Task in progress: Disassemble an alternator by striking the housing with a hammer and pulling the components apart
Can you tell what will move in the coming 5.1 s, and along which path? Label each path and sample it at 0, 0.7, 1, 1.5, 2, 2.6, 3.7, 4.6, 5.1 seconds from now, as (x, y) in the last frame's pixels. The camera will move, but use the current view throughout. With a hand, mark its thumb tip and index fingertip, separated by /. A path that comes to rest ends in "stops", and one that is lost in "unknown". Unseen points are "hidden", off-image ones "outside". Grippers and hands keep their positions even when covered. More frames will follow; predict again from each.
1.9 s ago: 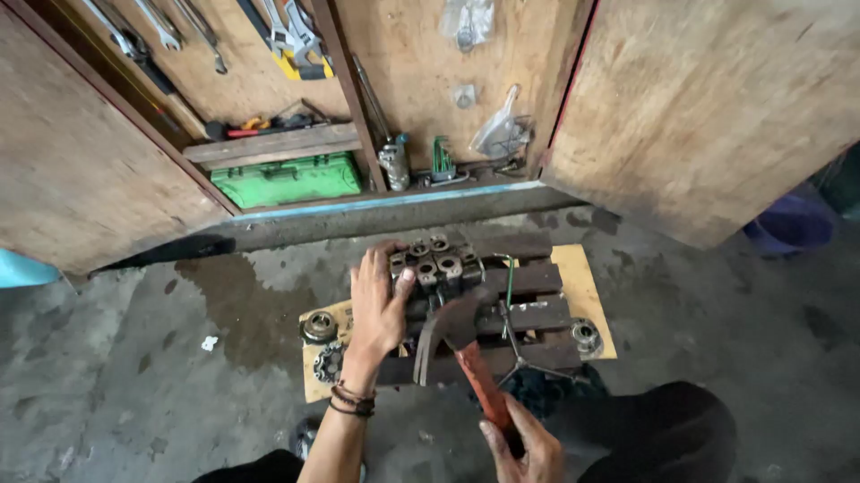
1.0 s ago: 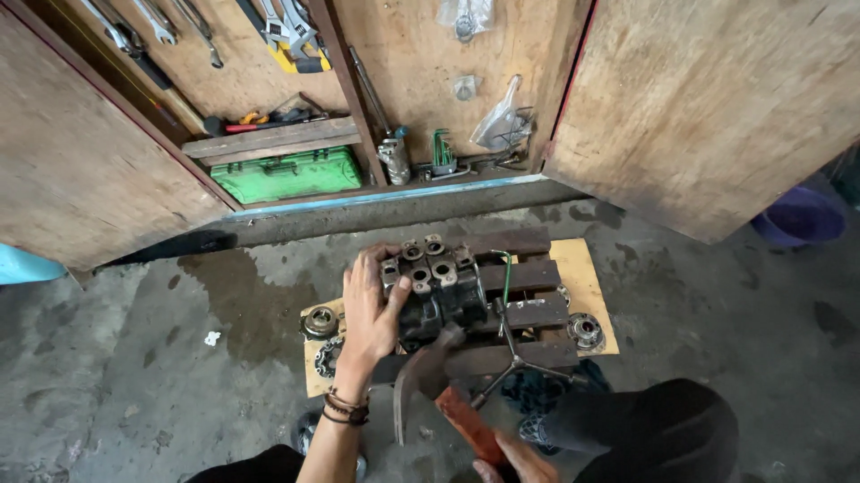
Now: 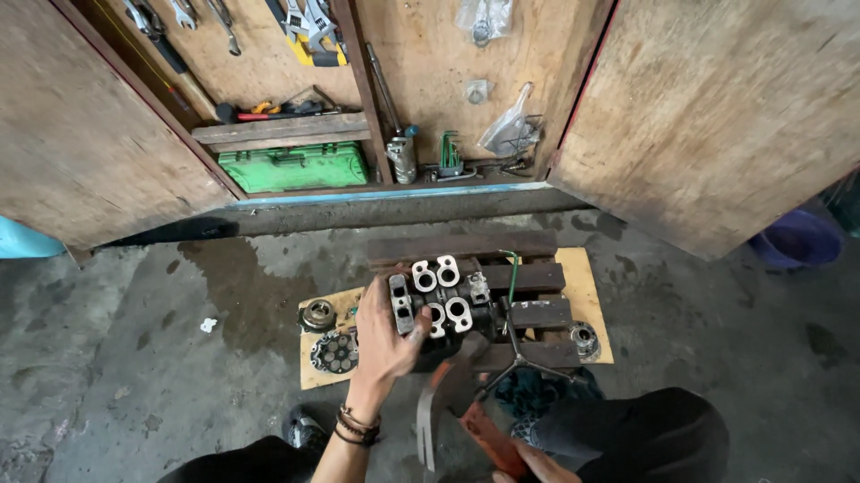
claw hammer with red handle: (477, 423) (577, 393) (553, 346) (535, 331) (557, 349) (564, 356) (522, 308) (510, 314) (485, 304)
metal alternator housing: (438, 305) (445, 324) (451, 343) (447, 353) (450, 363) (463, 370) (437, 327) (432, 329) (430, 326)
left hand: (426, 313)/(408, 274) (436, 341)/(413, 296) (446, 371)/(421, 333) (442, 399)/(415, 372) (441, 414)/(415, 387) (446, 414)/(438, 401) (428, 372)/(410, 347) (426, 358)/(383, 317) (433, 364)/(376, 310)
right hand: (499, 477)/(514, 444) (569, 450)/(566, 425) (522, 406)/(534, 382) (490, 391)/(514, 350) (494, 402)/(529, 379) (509, 405)/(537, 386) (476, 362)/(500, 333) (466, 375)/(495, 338) (437, 361)/(478, 340)

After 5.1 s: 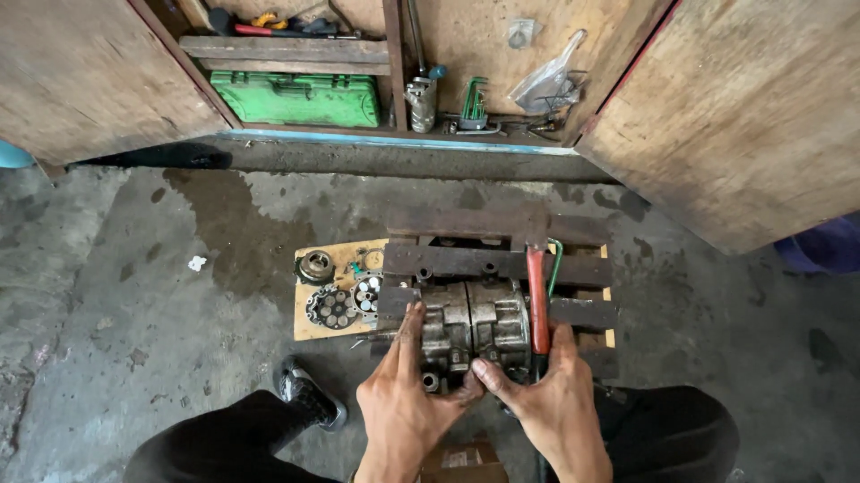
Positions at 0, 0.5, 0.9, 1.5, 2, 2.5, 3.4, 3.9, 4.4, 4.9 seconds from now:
claw hammer with red handle: (539, 309) (539, 308) (539, 311) (542, 317) (539, 313) (539, 323) (555, 288) (545, 294) (599, 313) (548, 365)
metal alternator housing: (472, 327) (471, 329) (471, 334) (472, 337) (471, 337) (472, 340) (483, 301) stops
left hand: (471, 372)/(412, 305) (465, 371)/(416, 309) (466, 372)/(420, 313) (467, 380)/(423, 317) (463, 377)/(421, 313) (476, 390)/(404, 311) (474, 349)/(423, 260) (468, 358)/(424, 269) (473, 359)/(423, 269) (475, 361)/(423, 269)
right hand: (477, 370)/(523, 348) (477, 371)/(529, 352) (476, 376)/(527, 354) (479, 382)/(525, 352) (479, 375)/(521, 349) (483, 389)/(516, 344) (489, 348)/(523, 303) (493, 357)/(524, 315) (570, 345)/(571, 335) (543, 423)/(543, 399)

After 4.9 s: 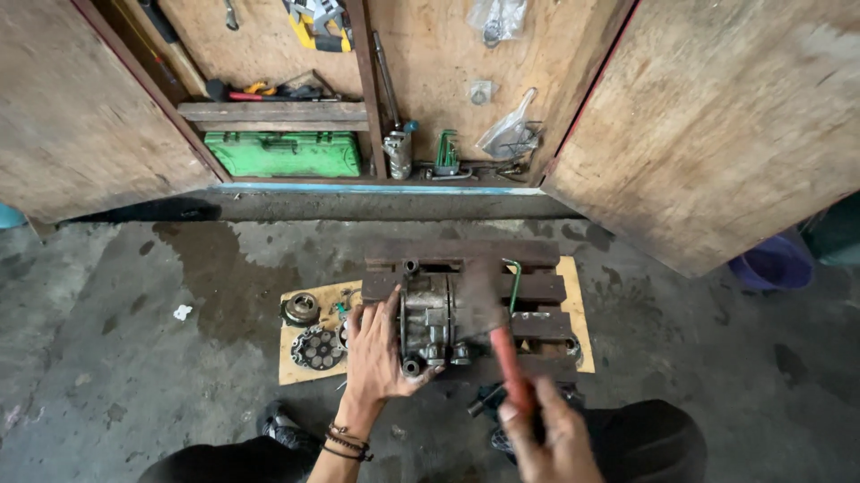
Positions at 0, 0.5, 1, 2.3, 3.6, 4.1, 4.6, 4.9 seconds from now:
claw hammer with red handle: (508, 365) (444, 369) (452, 360) (448, 363) (447, 366) (454, 363) (462, 358) (467, 357)
left hand: (444, 367)/(395, 288) (435, 366)/(403, 293) (438, 365)/(401, 291) (436, 374)/(402, 294) (437, 377)/(408, 301) (441, 375)/(408, 294) (440, 376)/(409, 293) (446, 371)/(401, 289)
right hand: (506, 417)/(505, 397) (435, 431)/(450, 398) (444, 426)/(450, 389) (444, 434)/(451, 394) (447, 441)/(445, 388) (457, 441)/(452, 389) (451, 437)/(447, 393) (466, 425)/(459, 385)

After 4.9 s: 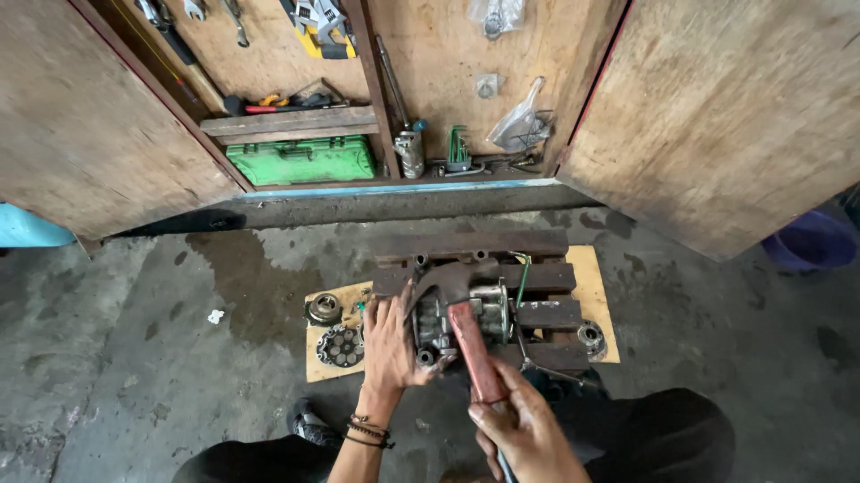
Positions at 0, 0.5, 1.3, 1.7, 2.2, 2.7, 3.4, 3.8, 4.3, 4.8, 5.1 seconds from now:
claw hammer with red handle: (472, 346) (457, 354) (552, 343) (496, 342) (499, 331) (479, 333) (476, 330) (483, 328) (500, 320) (477, 326) (492, 320)
left hand: (453, 361)/(407, 284) (449, 368)/(417, 299) (456, 356)/(407, 281) stops
right hand: (471, 411)/(466, 374) (455, 430)/(453, 383) (557, 416)/(535, 360) (510, 376)/(480, 361) (504, 356)/(477, 356) (487, 363)/(463, 366) (482, 355)/(463, 362) (491, 358)/(469, 359) (498, 347)/(482, 354) (481, 358)/(464, 361) (487, 352)/(475, 359)

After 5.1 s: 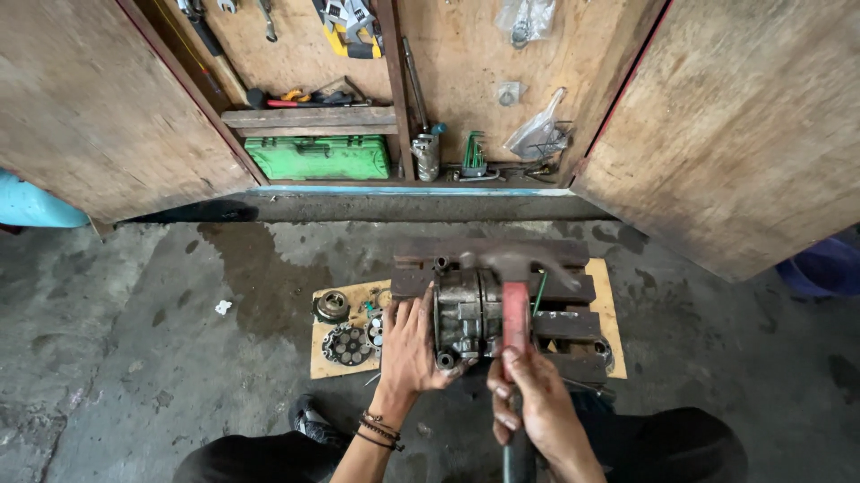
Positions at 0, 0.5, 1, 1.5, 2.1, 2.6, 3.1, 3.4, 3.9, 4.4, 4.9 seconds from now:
claw hammer with red handle: (516, 326) (502, 329) (515, 325) (496, 332) (518, 325) (495, 332) (540, 348) (562, 391) (540, 410) (553, 413) (539, 414)
right hand: (510, 357)/(496, 364) (506, 363)/(487, 362) (512, 354)/(495, 357) (498, 360)/(478, 361) (512, 352)/(496, 347) (495, 361)/(477, 365) (538, 385)/(517, 375) (563, 439)/(540, 431) (536, 460)/(524, 448) (546, 467)/(531, 451) (530, 465)/(517, 452)

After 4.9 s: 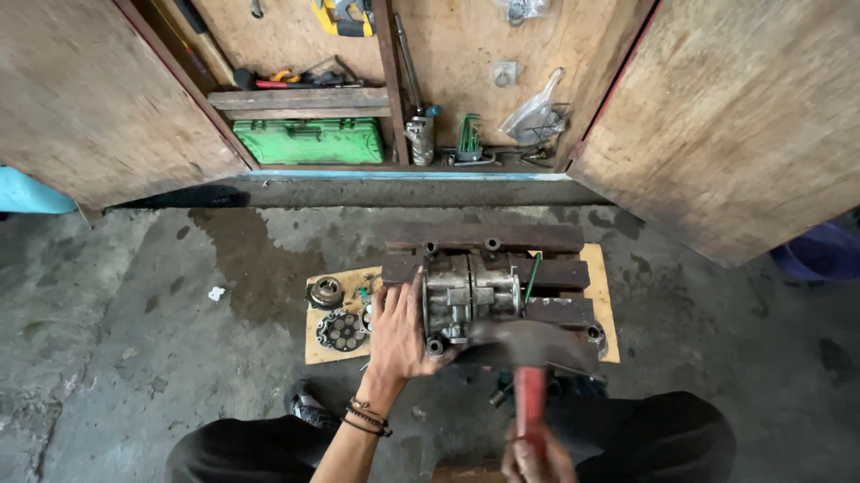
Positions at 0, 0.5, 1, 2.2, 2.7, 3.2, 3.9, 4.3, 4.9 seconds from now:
claw hammer with red handle: (529, 400) (524, 401) (526, 400) (558, 393) (535, 392) (521, 399) (545, 395) (521, 399) (517, 396)
left hand: (464, 346)/(416, 269) (471, 347)/(419, 286) (475, 335)/(426, 293) (478, 336)/(428, 294) (474, 335)/(427, 299) (470, 336)/(428, 297) (478, 335)/(429, 299) (477, 335)/(428, 294) (477, 333)/(427, 290)
right hand: (520, 450)/(508, 437) (513, 451)/(507, 438) (516, 451)/(508, 437) (541, 443)/(532, 428) (523, 438)/(514, 428) (507, 450)/(503, 436) (527, 444)/(522, 430) (506, 444)/(505, 430) (500, 442)/(498, 431)

